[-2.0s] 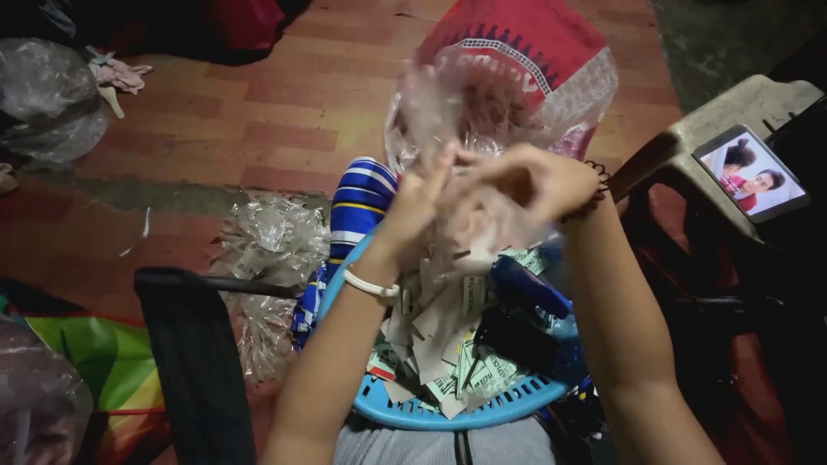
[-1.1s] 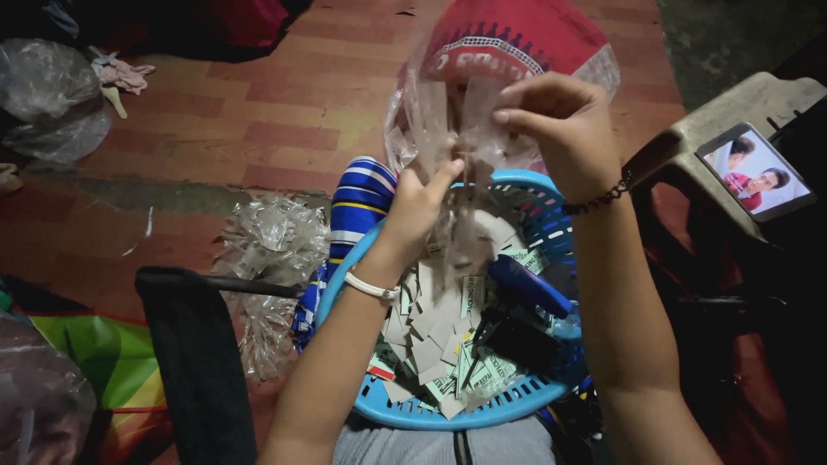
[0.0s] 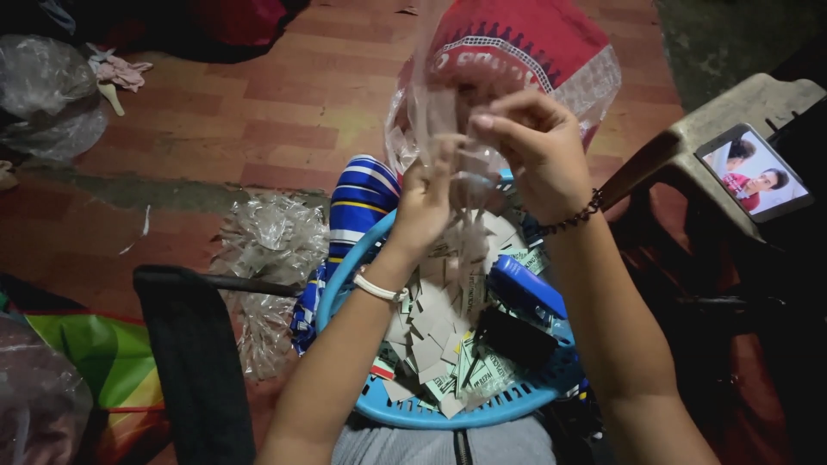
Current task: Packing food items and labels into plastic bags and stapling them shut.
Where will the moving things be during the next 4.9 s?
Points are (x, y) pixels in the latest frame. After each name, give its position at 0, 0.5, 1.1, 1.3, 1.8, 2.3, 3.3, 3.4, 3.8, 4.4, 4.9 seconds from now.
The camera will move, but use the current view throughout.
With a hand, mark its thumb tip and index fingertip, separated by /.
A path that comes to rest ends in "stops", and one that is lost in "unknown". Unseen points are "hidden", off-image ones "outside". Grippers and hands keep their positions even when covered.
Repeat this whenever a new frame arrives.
first bunch of clear plastic packets: (460, 181) (468, 187) (480, 192) (492, 198) (490, 205) (471, 212) (450, 227) (434, 226) (413, 245) (423, 238) (427, 239)
left hand: (449, 146)/(475, 152) (450, 155)/(463, 148) (476, 171)/(492, 149) (486, 176)/(503, 159) (459, 155)/(497, 171) (475, 177)/(499, 190) (477, 162)/(478, 155) (437, 166)/(447, 175) (399, 166)/(402, 190) (450, 178)/(455, 179) (474, 174)/(470, 162)
right hand: (479, 123)/(491, 113) (476, 125)/(489, 109) (512, 108)/(525, 104) (544, 87)/(559, 86) (556, 115)/(572, 26) (461, 166)/(472, 150) (473, 121)/(481, 104) (492, 112)/(483, 106) (448, 256)/(436, 238) (502, 129)/(502, 107) (505, 155)/(525, 155)

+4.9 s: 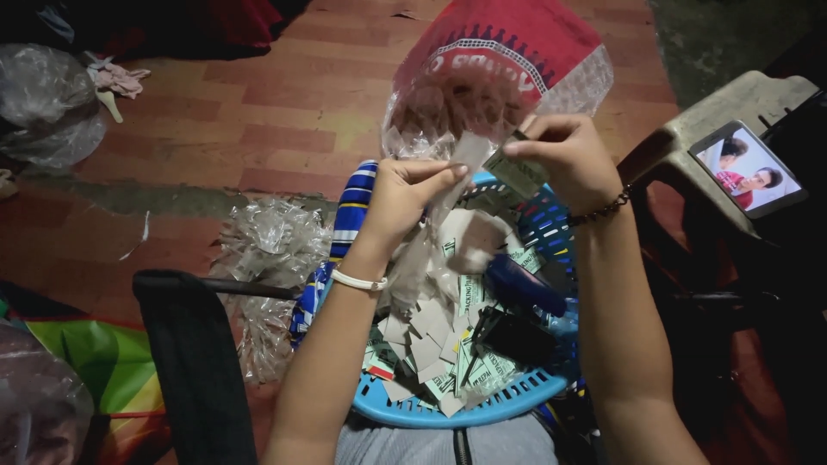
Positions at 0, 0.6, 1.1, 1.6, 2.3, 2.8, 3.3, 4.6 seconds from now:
first bunch of clear plastic packets: (424, 239) (425, 248) (429, 251) (423, 244) (437, 246) (466, 262) (467, 269) (466, 271)
green printed label card: (517, 165) (498, 168) (496, 158) (463, 133) (471, 135) (490, 177) hidden (495, 184)
blue stapler: (526, 284) (526, 284) (526, 284) (520, 277) (579, 98) (535, 145) (534, 155) (560, 156)
left hand: (469, 173)/(465, 162) (471, 184)/(469, 169) (469, 173)/(468, 160) (450, 149)/(449, 145) (441, 159)/(443, 150) (470, 180)/(489, 167) (476, 184)/(488, 177) (480, 195)/(481, 184)
right hand: (500, 154)/(520, 154) (479, 162)/(488, 141) (471, 152)/(490, 122) (483, 294)/(502, 265) (628, 44)/(631, 64) (608, 88)/(554, 113) (608, 92)/(551, 125) (631, 94)/(578, 127)

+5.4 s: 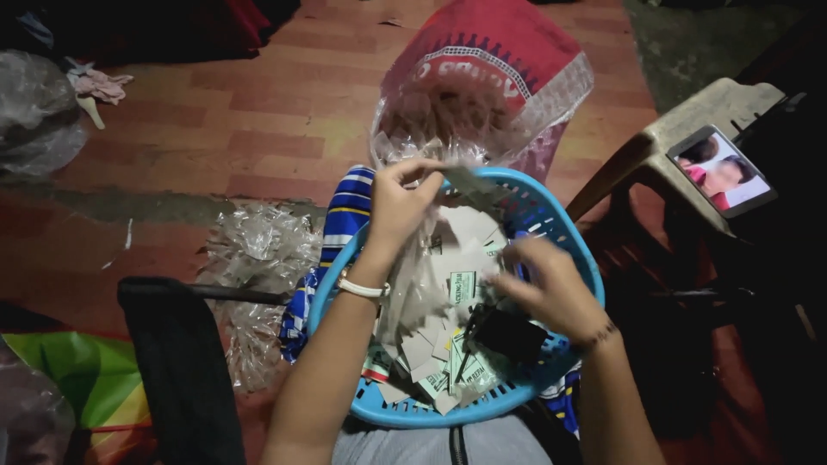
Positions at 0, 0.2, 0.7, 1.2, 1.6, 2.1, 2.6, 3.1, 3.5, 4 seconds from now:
first bunch of clear plastic packets: (416, 269) (417, 269) (414, 269) (415, 278) (415, 284) (414, 288) (415, 289) (416, 288) (413, 287) (417, 280)
green printed label card: (470, 181) (473, 173) (473, 174) (503, 238) (495, 253) (496, 253) (497, 256) (498, 266) (495, 254) (470, 182)
black hole punch: (507, 335) (503, 328) (503, 327) (574, 269) (543, 272) (534, 275) (534, 278) (529, 293) (532, 284) (514, 318)
left hand: (440, 174)/(445, 162) (458, 173)/(453, 170) (458, 177)/(456, 172) (483, 232)/(489, 228) (486, 244)/(492, 239) (487, 247)/(495, 242) (488, 250)/(496, 245) (489, 261)/(498, 257) (485, 246)/(492, 245) (463, 197)/(469, 187)
right hand: (488, 280)/(497, 262) (487, 351)/(493, 311) (499, 339)/(494, 319) (556, 276)/(592, 230) (523, 275)/(557, 233) (511, 283)/(541, 240) (517, 284)/(541, 251) (521, 291)/(546, 281) (515, 293)/(535, 251) (496, 322)/(503, 284)

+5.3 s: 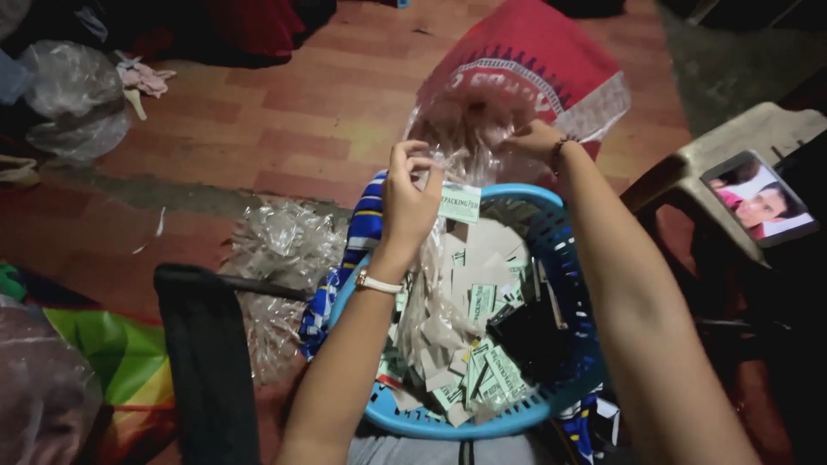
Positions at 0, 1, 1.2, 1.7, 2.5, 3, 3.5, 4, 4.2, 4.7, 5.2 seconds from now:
first bunch of clear plastic packets: (426, 294) (442, 302) (451, 338) stops
second bunch of clear plastic packets: (485, 145) (542, 163) (522, 248) (488, 255) (492, 184) (510, 197) (495, 198) (477, 196) (466, 189) (461, 189) (456, 191)
left hand: (440, 169)/(428, 148) (441, 162)/(457, 153) (456, 157)/(515, 195) (511, 197)/(553, 256) (513, 204)/(517, 230) (529, 219)/(513, 261) (525, 210)/(517, 229) (489, 181)/(509, 210) (487, 175)/(504, 185) (474, 161)/(481, 154) (463, 162)/(458, 162)
right hand: (494, 145)/(502, 148) (605, 171)/(597, 167) (580, 233)/(572, 241) (519, 234)/(518, 250) (591, 91)/(559, 84) (531, 139)/(530, 130) (574, 150)/(519, 133) (548, 123)/(543, 120) (682, 66)/(683, 70) (496, 129)/(487, 112) (488, 139)/(492, 130)

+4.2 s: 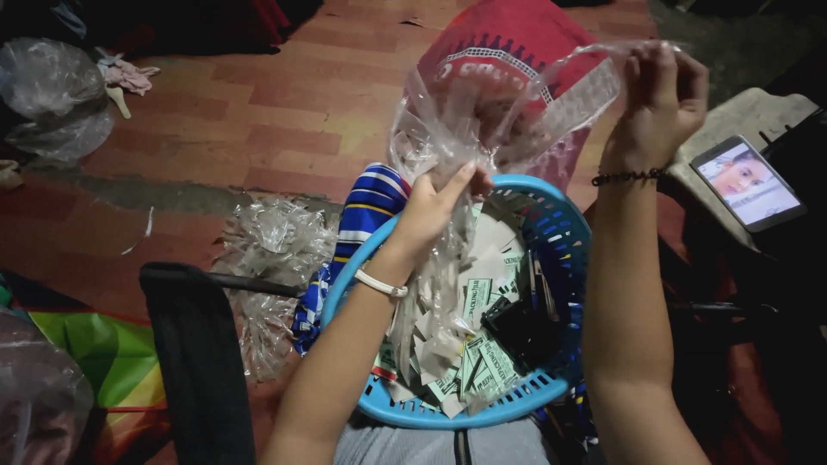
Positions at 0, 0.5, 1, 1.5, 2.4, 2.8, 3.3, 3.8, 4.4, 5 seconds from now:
second bunch of clear plastic packets: (452, 181) (447, 181) (442, 183) (445, 184) (451, 191) (446, 185) (455, 199) (463, 199) (472, 207) (476, 214)
left hand: (472, 166)/(490, 175) (459, 152)/(466, 144) (448, 152)/(443, 153) (452, 150)/(443, 139) (440, 150)/(460, 152) (451, 152)/(467, 156) (458, 164)/(472, 183) (452, 148)/(458, 153) (478, 173)/(471, 155) (450, 157)/(470, 165)
right hand: (664, 50)/(665, 54) (479, 118)/(470, 102) (472, 129)/(476, 120) (450, 153)/(455, 128) (487, 113)/(490, 86) (490, 185)/(509, 171) (452, 138)/(464, 124) (478, 152)/(487, 134) (487, 120)/(497, 111) (488, 177)/(498, 156)

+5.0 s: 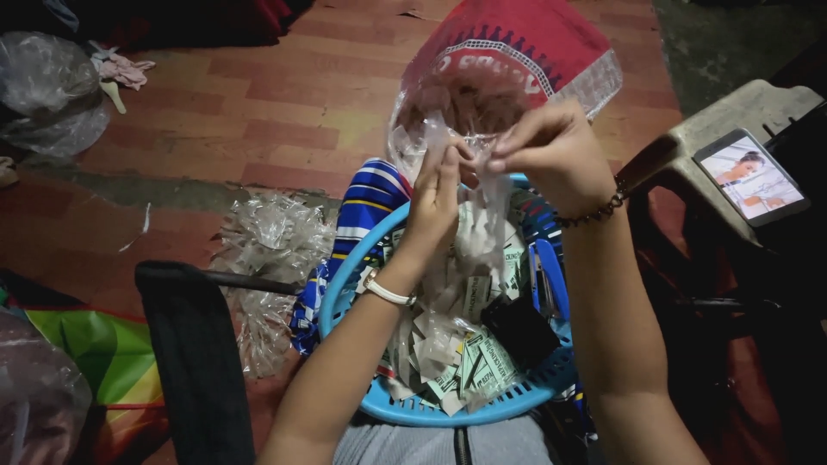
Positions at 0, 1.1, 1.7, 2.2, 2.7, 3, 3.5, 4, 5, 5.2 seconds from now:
first bunch of clear plastic packets: (433, 333) (433, 333) (433, 333) (443, 277) (476, 265) (449, 247) (457, 242) (470, 248) stops
green printed label card: hidden hidden (437, 211) (470, 192) (472, 166) (474, 149) (467, 132) (473, 124) (469, 129) (473, 134)
second bunch of clear plastic packets: (476, 207) (462, 220) (373, 196) (372, 200) (401, 210) (424, 225) (424, 245) (426, 250) (434, 248) (437, 250)
left hand: (449, 149)/(469, 157) (472, 165)/(476, 147) (359, 131)/(370, 116) (368, 130)/(380, 114) (401, 135)/(407, 125) (445, 154)/(451, 146) (465, 172)/(461, 165) (433, 167)/(462, 167) (470, 150)/(473, 149) (471, 160)/(474, 155)
right hand: (488, 169)/(499, 148) (462, 127)/(475, 112) (449, 215)/(477, 225) (492, 196)/(487, 181) (537, 233)/(529, 217) (465, 161)/(484, 153) (454, 153)/(483, 137) (471, 143)/(505, 112) (525, 262)/(556, 274) (518, 276)/(554, 262)

